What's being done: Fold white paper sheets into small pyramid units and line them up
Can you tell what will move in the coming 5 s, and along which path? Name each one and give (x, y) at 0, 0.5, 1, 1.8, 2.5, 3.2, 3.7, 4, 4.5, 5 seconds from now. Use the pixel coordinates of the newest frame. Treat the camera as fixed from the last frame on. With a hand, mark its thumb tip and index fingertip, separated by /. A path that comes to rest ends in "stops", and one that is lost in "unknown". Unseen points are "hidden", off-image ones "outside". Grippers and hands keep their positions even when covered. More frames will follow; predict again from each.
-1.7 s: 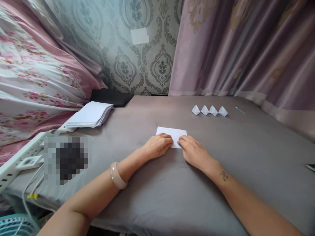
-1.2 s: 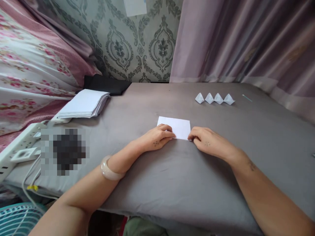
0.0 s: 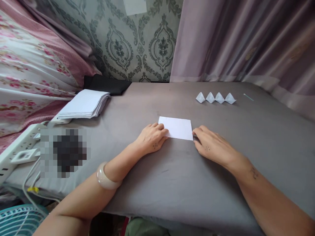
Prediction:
white folded paper sheet: (176, 128) (174, 125) (172, 123) (174, 122) (176, 128) (180, 121) (173, 130) (174, 131) (170, 125) (169, 122)
left hand: (166, 137)/(166, 135) (176, 137)/(175, 132) (173, 134)/(171, 130) (172, 129)/(173, 126) (165, 124)/(164, 121) (167, 125)/(168, 126) (164, 126)/(162, 124) (161, 125)/(159, 123) (159, 137)/(163, 134) (161, 128)/(160, 134)
right hand: (197, 140)/(194, 141) (187, 136)/(183, 136) (188, 132)/(181, 125) (189, 127)/(185, 126) (183, 129)/(186, 117) (193, 117)/(186, 124) (186, 134)/(179, 121) (185, 133)/(177, 127) (180, 131)/(179, 129) (178, 125)/(182, 130)

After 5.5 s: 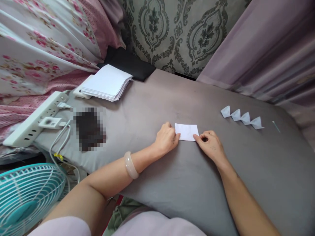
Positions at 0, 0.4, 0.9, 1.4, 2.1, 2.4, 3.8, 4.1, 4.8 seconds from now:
white folded paper sheet: (187, 132) (187, 132) (186, 132) (187, 132) (188, 133) (186, 132) (187, 134) (193, 131) (181, 131)
left hand: (179, 134)/(175, 139) (177, 133)/(174, 138) (178, 134)/(174, 139) (178, 135)/(174, 140) (179, 137)/(184, 135) (179, 145)/(181, 146) (177, 136)/(176, 135) (182, 131)/(182, 131) (170, 139)/(176, 137)
right hand: (194, 135)/(198, 140) (194, 136)/(198, 141) (194, 136)/(198, 141) (194, 136)/(198, 141) (196, 137)/(200, 139) (194, 143)/(185, 138) (195, 146)/(192, 145) (201, 141)/(215, 128) (193, 145)/(185, 138)

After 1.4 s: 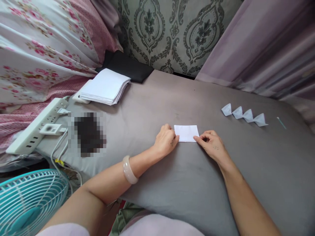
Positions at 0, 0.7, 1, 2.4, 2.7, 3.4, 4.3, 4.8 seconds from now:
white folded paper sheet: (187, 133) (188, 134) (186, 133) (187, 135) (193, 132) (180, 132) (179, 128) (178, 128)
left hand: (177, 136)/(174, 141) (178, 138)/(184, 136) (179, 147)/(181, 147) (177, 137)/(176, 137) (181, 133)/(182, 132) (170, 141)/(176, 138) (174, 137)/(174, 139) (174, 136)/(173, 139)
right hand: (194, 137)/(198, 142) (197, 138)/(201, 139) (194, 144)/(185, 139) (195, 147)/(193, 146) (200, 142)/(215, 128) (193, 146)/(185, 140) (189, 135)/(191, 140) (188, 134)/(192, 140)

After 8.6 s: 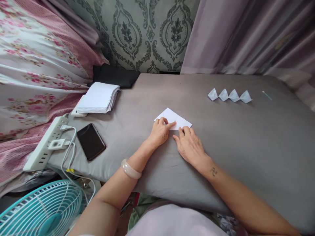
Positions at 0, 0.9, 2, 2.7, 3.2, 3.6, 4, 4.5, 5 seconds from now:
white folded paper sheet: (172, 119) (173, 123) (176, 122) stops
left hand: (168, 128)/(175, 123) (164, 127)/(162, 120) (175, 132)/(175, 134) (175, 127)/(176, 127) (175, 127)/(173, 125) (170, 122)/(168, 124) (170, 122)/(168, 124) (170, 122)/(168, 124) (171, 121)/(168, 119)
right hand: (174, 137)/(178, 129) (179, 125)/(180, 122) (188, 136)/(177, 135) (189, 136)/(179, 136) (188, 135)/(177, 134) (187, 134)/(177, 135) stops

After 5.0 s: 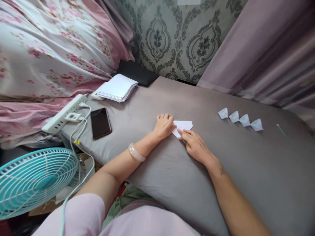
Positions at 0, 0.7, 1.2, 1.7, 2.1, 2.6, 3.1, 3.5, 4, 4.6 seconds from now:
left hand: (176, 126)/(173, 124) (176, 143)/(172, 131) (166, 127)/(165, 120) (180, 133)/(182, 135) (179, 137)/(180, 137) (180, 137)/(181, 135) (180, 137)/(179, 135) (166, 122)/(172, 116) (173, 125)/(174, 126) (170, 125)/(174, 127)
right hand: (188, 141)/(177, 139) (188, 141)/(176, 131) (185, 142)/(175, 137) (186, 143)/(178, 141) (193, 129)/(189, 126) (187, 127)/(184, 124) (183, 129)/(180, 126) (183, 129)/(179, 127) (186, 130)/(183, 130) (194, 135)/(187, 133)

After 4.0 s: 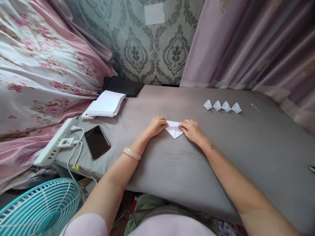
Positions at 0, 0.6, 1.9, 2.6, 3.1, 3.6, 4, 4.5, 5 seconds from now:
white folded paper sheet: (174, 128) (175, 128) (176, 129) (176, 128) (180, 126) (181, 126) (181, 125) (178, 125) (178, 125)
left hand: (168, 125)/(169, 126) (165, 126)/(169, 128) (169, 125)/(166, 128) (165, 120)/(164, 121) (169, 118)/(167, 118) (171, 123)/(168, 126) (169, 124)/(168, 124) (166, 126)/(165, 129) (166, 126)/(164, 128)
right hand: (181, 127)/(178, 128) (188, 129)/(182, 129) (183, 127)/(184, 132) (185, 128)/(188, 117) (190, 124)/(191, 119) (191, 124)/(191, 120) (193, 126)/(192, 128) (190, 128)/(187, 130) (190, 128)/(190, 131)

